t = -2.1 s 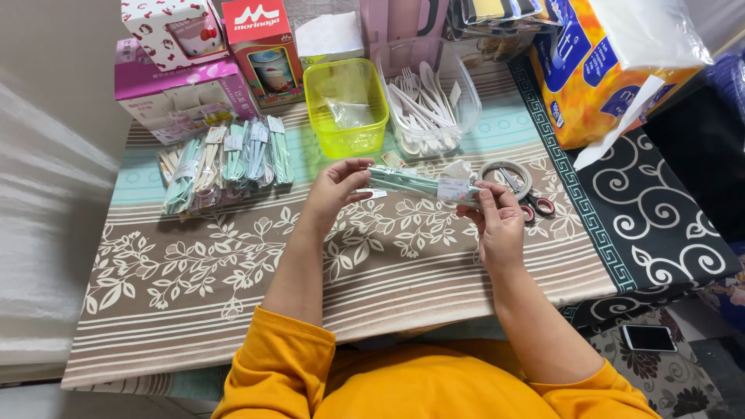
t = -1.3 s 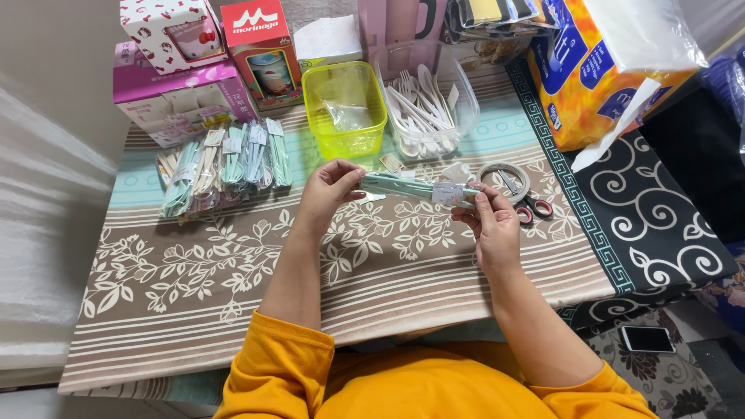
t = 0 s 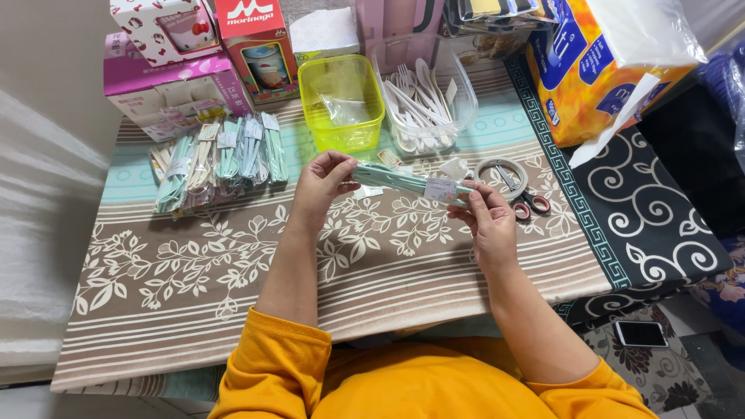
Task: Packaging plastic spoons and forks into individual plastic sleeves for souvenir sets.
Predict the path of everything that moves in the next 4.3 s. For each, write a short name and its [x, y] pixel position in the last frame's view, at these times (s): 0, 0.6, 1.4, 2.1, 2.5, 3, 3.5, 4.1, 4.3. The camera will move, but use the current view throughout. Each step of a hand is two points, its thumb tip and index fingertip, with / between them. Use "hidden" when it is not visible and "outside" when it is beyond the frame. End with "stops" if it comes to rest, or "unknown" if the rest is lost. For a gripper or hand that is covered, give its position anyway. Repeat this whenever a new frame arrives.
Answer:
left hand: [355, 161]/[355, 162] [356, 161]/[354, 162] [355, 160]/[353, 161] [358, 163]/[355, 143] [357, 163]/[355, 145] [354, 158]/[356, 146] stops

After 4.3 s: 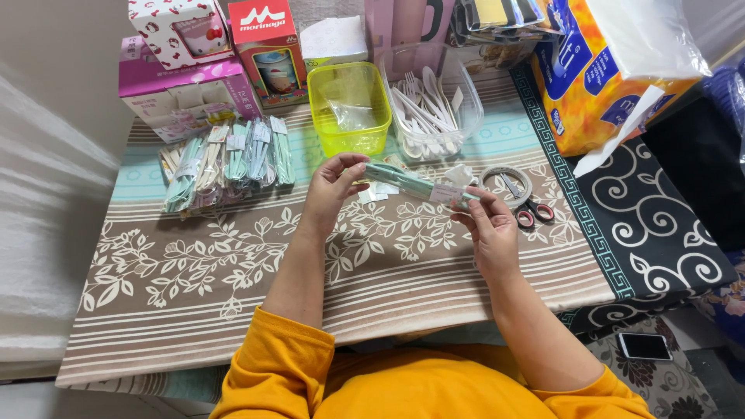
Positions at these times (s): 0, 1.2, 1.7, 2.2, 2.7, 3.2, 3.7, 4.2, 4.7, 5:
right hand: [471, 202]/[468, 190] [466, 206]/[488, 178] [474, 205]/[495, 180] [473, 204]/[490, 183] [474, 203]/[478, 189] [470, 203]/[474, 188] [471, 204]/[475, 189] [475, 203]/[479, 190] [464, 206]/[469, 207] [471, 206]/[476, 186]

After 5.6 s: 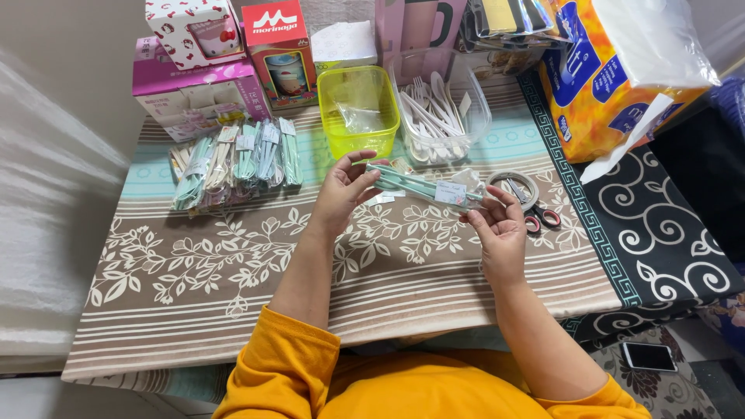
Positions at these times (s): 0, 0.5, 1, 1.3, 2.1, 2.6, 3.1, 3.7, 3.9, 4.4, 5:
mint green cutlery set in clear sleeve: [425, 187] [431, 194] [431, 212] [444, 218] [433, 216] [444, 197] [449, 225] [421, 190] [440, 194] [458, 202] [420, 206]
left hand: [378, 173]/[374, 153] [389, 188]/[390, 175] [418, 230]/[420, 211] [433, 242]/[433, 217] [433, 213]/[431, 194] [386, 171]/[383, 155] [436, 247]/[437, 232] [403, 178]/[389, 151] [403, 182]/[397, 163] [441, 233]/[441, 213] [419, 190]/[412, 180]
right hand: [472, 212]/[489, 188] [481, 210]/[500, 188] [468, 213]/[489, 188] [446, 226]/[457, 200] [420, 247]/[428, 232] [480, 210]/[498, 193] [468, 217]/[495, 196] [444, 224]/[449, 209] [477, 212]/[501, 191] [448, 228]/[476, 200] [426, 243]/[430, 215]

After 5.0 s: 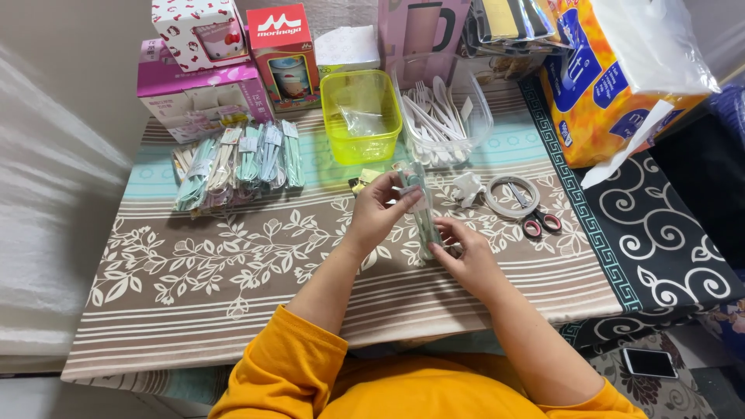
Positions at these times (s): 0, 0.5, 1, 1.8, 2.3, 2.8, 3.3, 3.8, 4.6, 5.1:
mint green cutlery set in clear sleeve: [420, 209] [453, 211] [446, 227] [403, 186] [402, 171] [388, 168] [395, 169] [396, 172] [419, 201] [402, 182]
left hand: [420, 194]/[413, 184] [412, 205]/[411, 181] [438, 244]/[442, 222] [404, 200]/[400, 184] [373, 186]/[376, 168] [381, 184]/[379, 164] [402, 190]/[389, 164] [352, 159]/[350, 154] [396, 231]/[398, 211] [403, 185]/[395, 175]
right hand: [426, 247]/[431, 219] [488, 218]/[516, 202] [455, 227]/[480, 203] [429, 257]/[427, 239] [430, 196]/[433, 194] [418, 213]/[422, 212] [405, 213]/[413, 210] [428, 186]/[435, 179] [438, 182]/[450, 159] [407, 214]/[408, 190]

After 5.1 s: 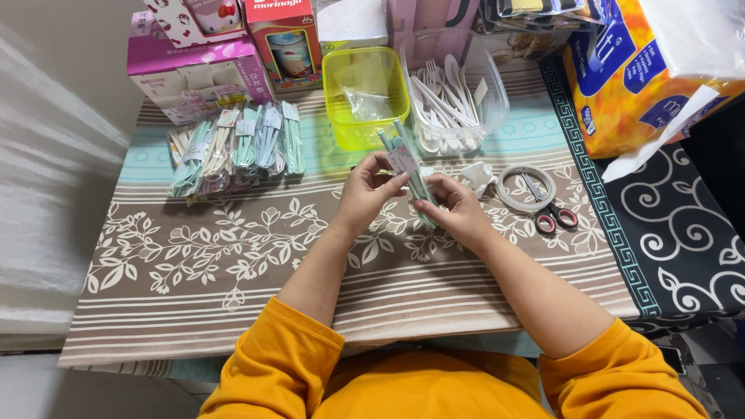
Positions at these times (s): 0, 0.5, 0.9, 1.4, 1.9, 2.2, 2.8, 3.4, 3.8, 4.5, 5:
mint green cutlery set in clear sleeve: [409, 172] [407, 170] [423, 179] [422, 168] [392, 166] [401, 179] [273, 108] [295, 128] [292, 122] [295, 131] [294, 137]
left hand: [410, 175]/[401, 164] [358, 152]/[357, 140] [400, 206]/[398, 195] [373, 158]/[369, 147] [345, 146]/[340, 125] [411, 193]/[395, 156] [275, 130]/[253, 96] [299, 162]/[300, 142] [261, 148]/[275, 135] [315, 167]/[311, 148] [325, 178]/[330, 157]
right hand: [413, 206]/[415, 180] [442, 179]/[450, 158] [467, 164]/[471, 151] [472, 165]/[480, 155] [430, 194]/[432, 170] [410, 223]/[412, 191] [410, 222]/[410, 195] [410, 221]/[408, 198] stops

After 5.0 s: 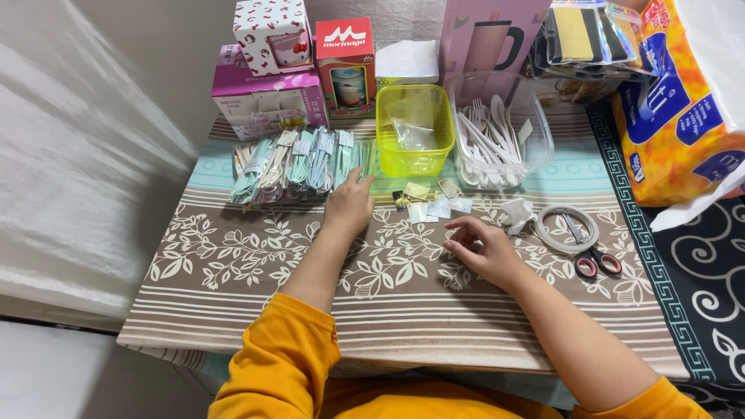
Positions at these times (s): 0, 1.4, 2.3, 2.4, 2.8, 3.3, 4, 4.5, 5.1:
clear plastic tub of white cutlery: [499, 134] [499, 134] [499, 134] [499, 134] [499, 134] [499, 134] [506, 121] stops
left hand: [367, 199]/[374, 180] [352, 171]/[329, 151] [420, 227]/[414, 191] [419, 224]/[415, 191] [431, 210]/[435, 187] [485, 176]/[495, 160] [487, 195]/[490, 191] stops
right hand: [446, 245]/[446, 228] [447, 245]/[446, 229] [462, 225]/[465, 213] [463, 225]/[463, 214] [458, 227]/[459, 218] [477, 219]/[474, 209] [507, 145]/[503, 135] [498, 148]/[499, 146] [493, 147]/[496, 145]

